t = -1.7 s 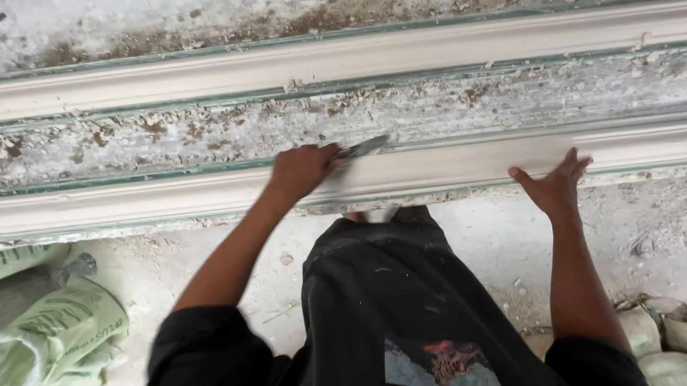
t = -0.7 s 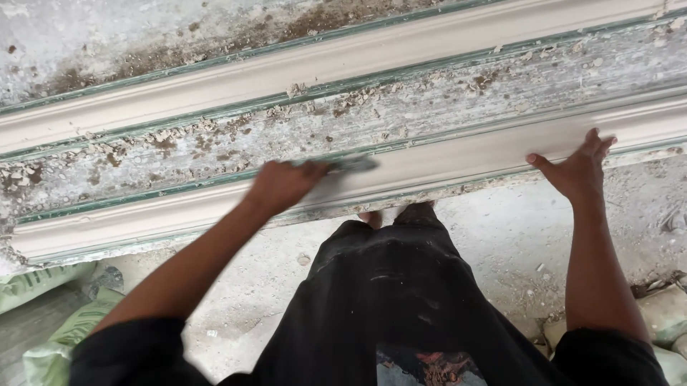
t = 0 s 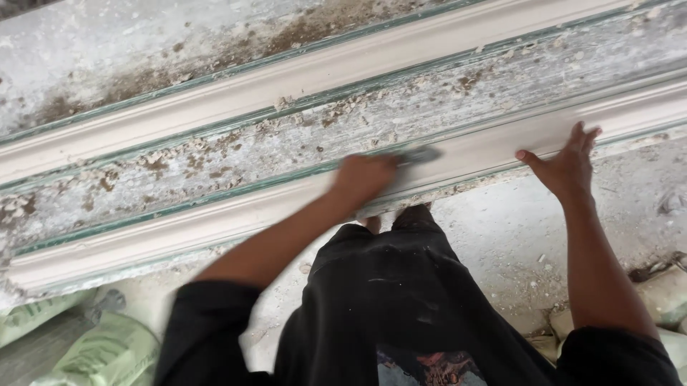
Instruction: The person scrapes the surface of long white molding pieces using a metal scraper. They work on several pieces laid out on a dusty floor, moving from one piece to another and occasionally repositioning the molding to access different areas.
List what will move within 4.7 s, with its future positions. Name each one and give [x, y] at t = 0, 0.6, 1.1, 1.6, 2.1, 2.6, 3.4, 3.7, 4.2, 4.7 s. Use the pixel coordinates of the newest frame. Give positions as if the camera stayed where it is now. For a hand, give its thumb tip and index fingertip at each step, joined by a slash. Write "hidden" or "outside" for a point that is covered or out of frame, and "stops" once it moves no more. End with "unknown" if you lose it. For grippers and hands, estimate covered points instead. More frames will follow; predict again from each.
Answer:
metal scraper with dark handle: [411, 157] [391, 160] [389, 154] [528, 134] [339, 160] [429, 144] [539, 102] [403, 148] [560, 110] [489, 137]
left hand: [379, 174]/[389, 163] [364, 172]/[377, 160] [369, 161]/[379, 155] [501, 152]/[496, 149] [327, 170]/[321, 166] [413, 159]/[402, 159] [521, 117]/[501, 120] [399, 156]/[387, 154] [537, 128]/[526, 125] [460, 151]/[475, 138]
right hand: [515, 154]/[586, 122] [513, 158]/[582, 127] [512, 156]/[580, 128] [511, 164]/[579, 135] [513, 161]/[583, 133] [512, 164]/[578, 136] [544, 158]/[598, 121] [617, 130]/[685, 100] [625, 130]/outside [623, 129]/outside

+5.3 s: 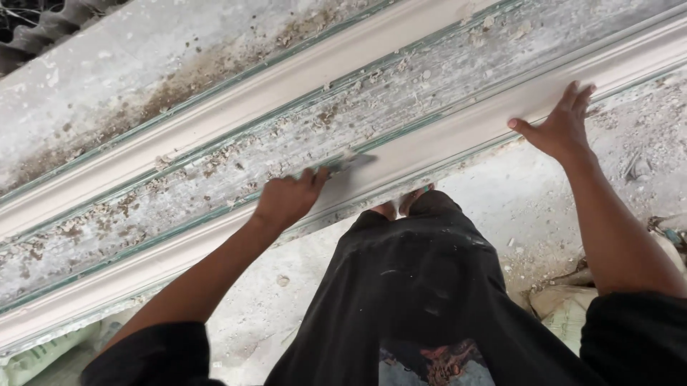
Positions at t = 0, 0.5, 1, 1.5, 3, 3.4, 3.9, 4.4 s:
metal scraper with dark handle: [346, 165] [433, 123] [446, 106] [357, 136] [441, 126] [502, 102] [420, 136] [572, 75]
left hand: [311, 184]/[325, 165] [409, 135]/[417, 125] [422, 124]/[419, 120] [345, 149]/[343, 138] [406, 142]/[423, 130] [468, 121]/[478, 114] [390, 148]/[413, 131] [532, 88]/[529, 89]
right hand: [508, 123]/[580, 81] [509, 127]/[580, 84] [507, 127]/[581, 88] [503, 122]/[573, 81] [604, 92]/[679, 49] [602, 94]/[682, 54] [598, 102]/[679, 62] [600, 101]/[682, 61]

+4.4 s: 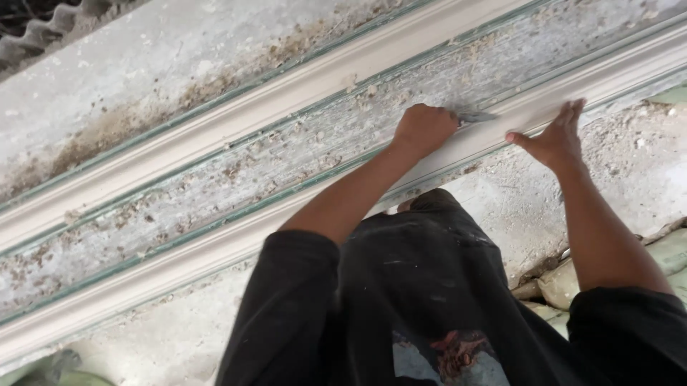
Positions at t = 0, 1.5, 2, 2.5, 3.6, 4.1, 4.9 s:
metal scraper with dark handle: [469, 117] [379, 142] [558, 84] [487, 128] [501, 126] [615, 62] [621, 61]
left hand: [435, 127]/[434, 128] [382, 150]/[366, 149] [534, 109]/[517, 106] [445, 150]/[465, 129] [473, 141]/[489, 120] [593, 77]/[593, 70] [602, 79]/[605, 64]
right hand: [506, 136]/[578, 99] [639, 96]/[661, 71] [638, 91]/outside [636, 92]/outside [634, 97]/outside [638, 98]/outside [670, 83]/outside

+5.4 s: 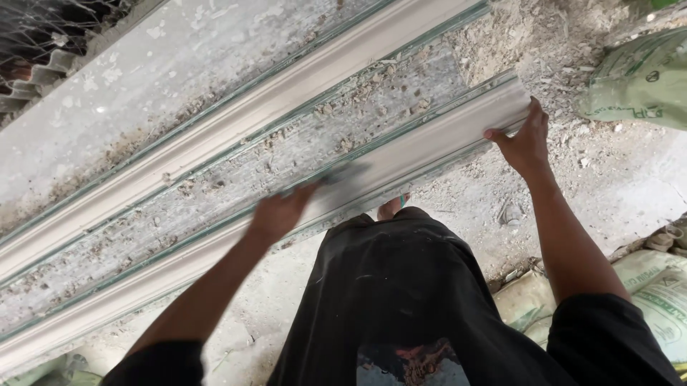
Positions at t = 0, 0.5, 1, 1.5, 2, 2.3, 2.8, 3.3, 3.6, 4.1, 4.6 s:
metal scraper with dark handle: [335, 177] [432, 129] [501, 93] [501, 95] [512, 91] [364, 144] [516, 81] [520, 73] [482, 93] [473, 100] [468, 76]
left hand: [307, 203]/[314, 180] [407, 143]/[420, 131] [473, 103]/[471, 101] [468, 109]/[466, 108] [482, 111]/[481, 110] [356, 158]/[353, 153] [492, 91]/[482, 97] [498, 88]/[487, 91] [455, 100]/[467, 92] [458, 94]/[462, 97] [463, 79]/[466, 83]
right hand: [482, 135]/[535, 97] [479, 141]/[528, 112] [479, 143]/[528, 112] [479, 143]/[521, 117] [478, 147]/[518, 120] [480, 142]/[522, 114] [483, 143]/[519, 119] [481, 146]/[518, 121] [480, 148]/[516, 123] [478, 151]/[510, 123] [480, 152]/[516, 127]

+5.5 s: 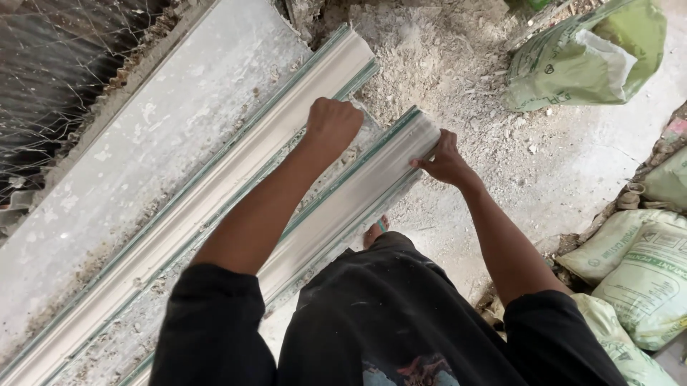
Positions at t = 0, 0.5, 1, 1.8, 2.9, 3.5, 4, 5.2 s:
metal scraper with dark handle: [359, 110] [288, 220] [334, 173] [347, 168] [332, 167] outside outside outside
left hand: [345, 127]/[343, 130] [291, 241]/[281, 225] [326, 203]/[316, 188] [337, 196]/[329, 178] [328, 197]/[320, 182] outside outside outside
right hand: [409, 167]/[432, 132] [409, 154]/[432, 123] [476, 99]/[450, 102] [463, 76]/[449, 98] [460, 86]/[461, 84] [355, 245]/[349, 230] outside outside

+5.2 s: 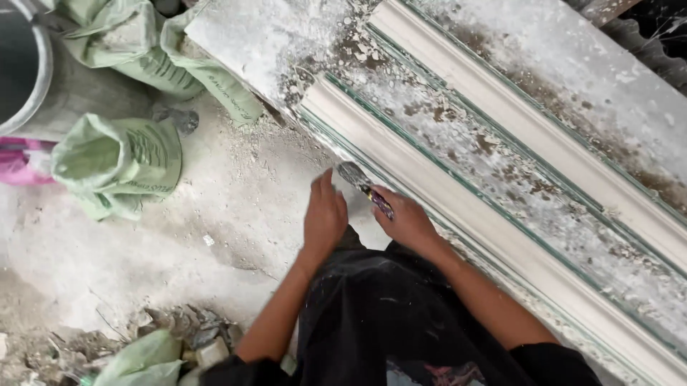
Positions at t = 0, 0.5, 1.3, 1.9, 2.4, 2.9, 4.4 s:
metal scraper with dark handle: [364, 188] [386, 183] [339, 148] [300, 129] [314, 114] [332, 122] [411, 185]
left hand: [338, 197]/[327, 173] [361, 174]/[366, 159] [321, 146]/[328, 135] [281, 128]/[283, 108] [296, 131]/[301, 123] [308, 112]/[327, 114] [376, 166]/[392, 168]
right hand: [375, 211]/[374, 187] [390, 196]/[387, 176] [346, 166]/[346, 148] [306, 152]/[311, 134] [352, 213]/[363, 201] [404, 204]/[438, 220] [408, 193]/[440, 209]

